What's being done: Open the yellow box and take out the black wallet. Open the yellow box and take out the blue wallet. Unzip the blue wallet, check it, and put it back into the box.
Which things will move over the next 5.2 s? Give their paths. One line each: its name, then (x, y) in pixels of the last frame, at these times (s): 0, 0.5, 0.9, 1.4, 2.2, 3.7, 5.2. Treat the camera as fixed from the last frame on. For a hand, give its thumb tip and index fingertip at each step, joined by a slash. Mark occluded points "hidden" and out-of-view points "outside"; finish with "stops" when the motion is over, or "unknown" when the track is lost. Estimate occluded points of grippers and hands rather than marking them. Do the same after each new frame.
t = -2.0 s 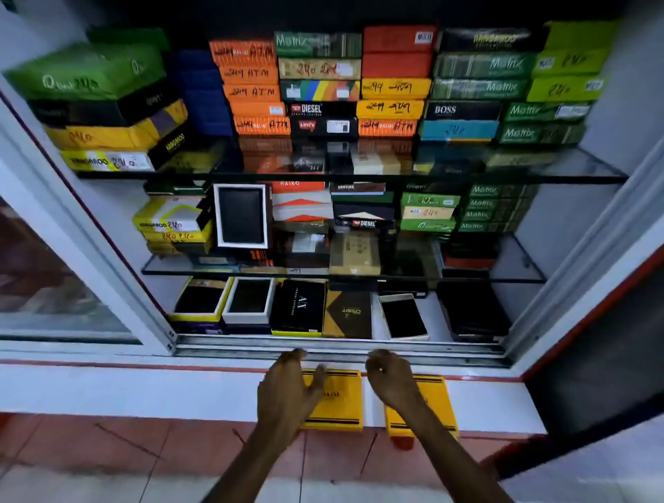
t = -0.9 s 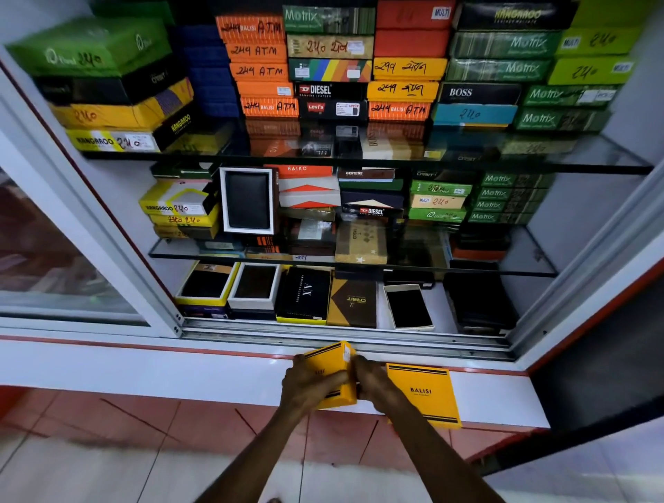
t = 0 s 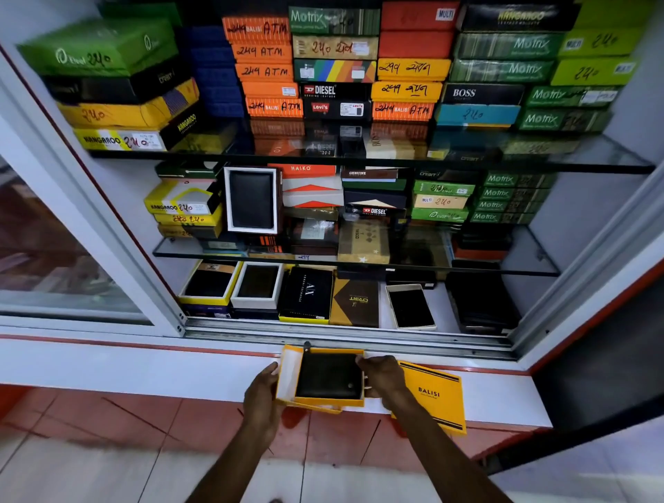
yellow wallet box: (431, 398) (431, 398) (431, 398) (437, 394) (443, 387) stops
yellow Balisi box lid: (431, 395) (431, 395) (431, 395) (437, 391) (393, 378) hidden hidden
blue zip wallet: hidden hidden hidden hidden (437, 388) (414, 339) (391, 231)
left hand: (277, 375)/(284, 367) (285, 374)/(300, 378) (323, 356)/(327, 350) (448, 384)/(404, 365) (374, 376)/(377, 372) (410, 321)/(408, 318) (366, 250)/(375, 255)
right hand: (355, 358)/(356, 370) (355, 377)/(353, 374) (428, 368)/(418, 363) (472, 368)/(453, 390) (469, 384)/(468, 396) (432, 301)/(415, 276) (392, 284)/(392, 277)

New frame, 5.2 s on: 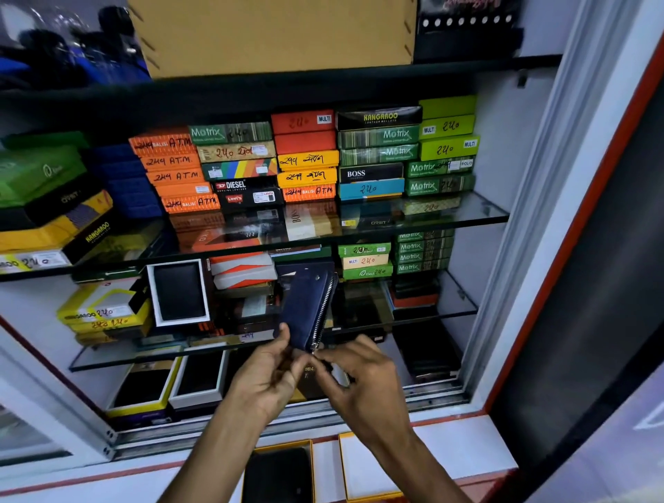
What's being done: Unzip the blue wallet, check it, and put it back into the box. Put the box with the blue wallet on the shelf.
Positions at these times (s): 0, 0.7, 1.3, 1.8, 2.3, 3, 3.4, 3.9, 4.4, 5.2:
yellow wallet box: (368, 469) (368, 469) (368, 469) (368, 469) (368, 469) (376, 458) (368, 414) (344, 290) (346, 271) (346, 272)
blue zip wallet: (308, 306) (312, 356) (335, 354) (337, 360) (362, 409) (377, 461) (367, 416) (344, 292) (347, 273) (345, 273)
left hand: (292, 327)/(300, 331) (285, 345)/(299, 334) (304, 346)/(313, 352) (300, 384)/(305, 367) (338, 421)/(333, 388) (356, 459)/(349, 466) (331, 415)/(332, 405) (308, 297)/(307, 281) (323, 290)/(314, 264) (256, 483)/(244, 477)
right hand: (312, 361)/(312, 353) (359, 309)/(356, 311) (371, 306)/(355, 331) (382, 368)/(377, 354) (395, 413)/(388, 386) (398, 452)/(403, 446) (404, 409)/(398, 405) (378, 285)/(377, 275) (374, 275)/(378, 258) (295, 460)/(303, 469)

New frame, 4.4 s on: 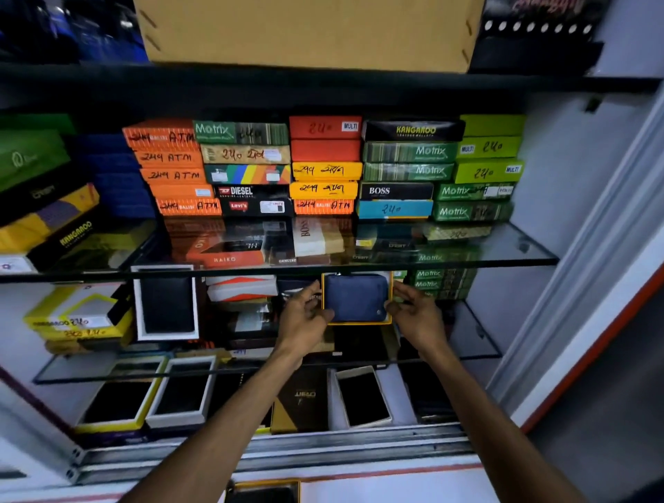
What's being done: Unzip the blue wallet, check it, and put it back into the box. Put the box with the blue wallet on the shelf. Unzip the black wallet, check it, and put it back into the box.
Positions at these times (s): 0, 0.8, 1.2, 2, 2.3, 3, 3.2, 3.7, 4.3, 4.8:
yellow wallet box: (264, 493) outside outside outside stops
black zip wallet: (262, 495) outside outside (234, 502) (223, 478) (232, 370) (228, 373) (228, 450) (275, 430) (262, 443)
left hand: (329, 316)/(321, 284) outside outside (246, 468)/(248, 450) (217, 443)/(221, 429) (234, 384)/(258, 374) (219, 396)/(250, 368) (210, 422)/(238, 395) (243, 403)/(266, 404) (215, 465)/(226, 462)
right hand: (387, 303)/(393, 283) outside outside/(280, 489) (259, 428)/(238, 408) (272, 419)/(265, 407) (244, 437)/(241, 438) (252, 425)/(252, 411) (302, 366)/(289, 364) (329, 347)/(311, 368) (327, 429)/(319, 432)

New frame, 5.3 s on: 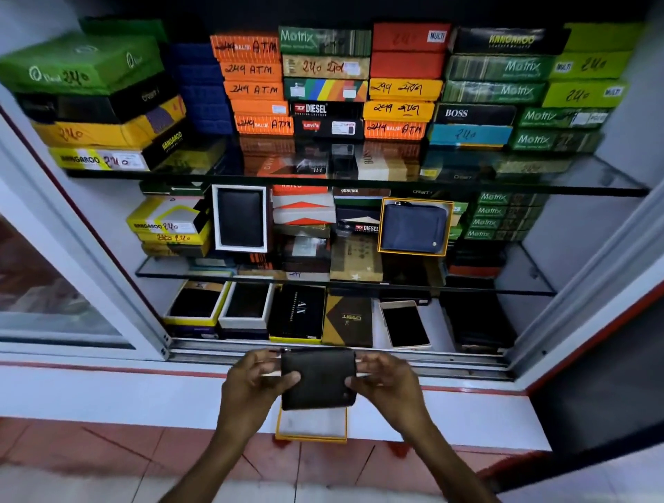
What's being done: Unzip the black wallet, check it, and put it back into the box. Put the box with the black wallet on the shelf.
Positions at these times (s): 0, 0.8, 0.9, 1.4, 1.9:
yellow wallet box: (312, 417) (312, 395) (311, 371) (321, 216) (322, 211)
black zip wallet: (317, 378) (314, 396) (312, 372) (322, 223) (323, 219)
left hand: (301, 381)/(284, 357) (288, 387)/(287, 383) (283, 366)/(285, 359) (308, 233)/(293, 208) (319, 241)/(298, 212)
right hand: (347, 385)/(352, 361) (341, 387)/(342, 385) (345, 364)/(344, 357) (347, 216)/(357, 203) (353, 236)/(358, 212)

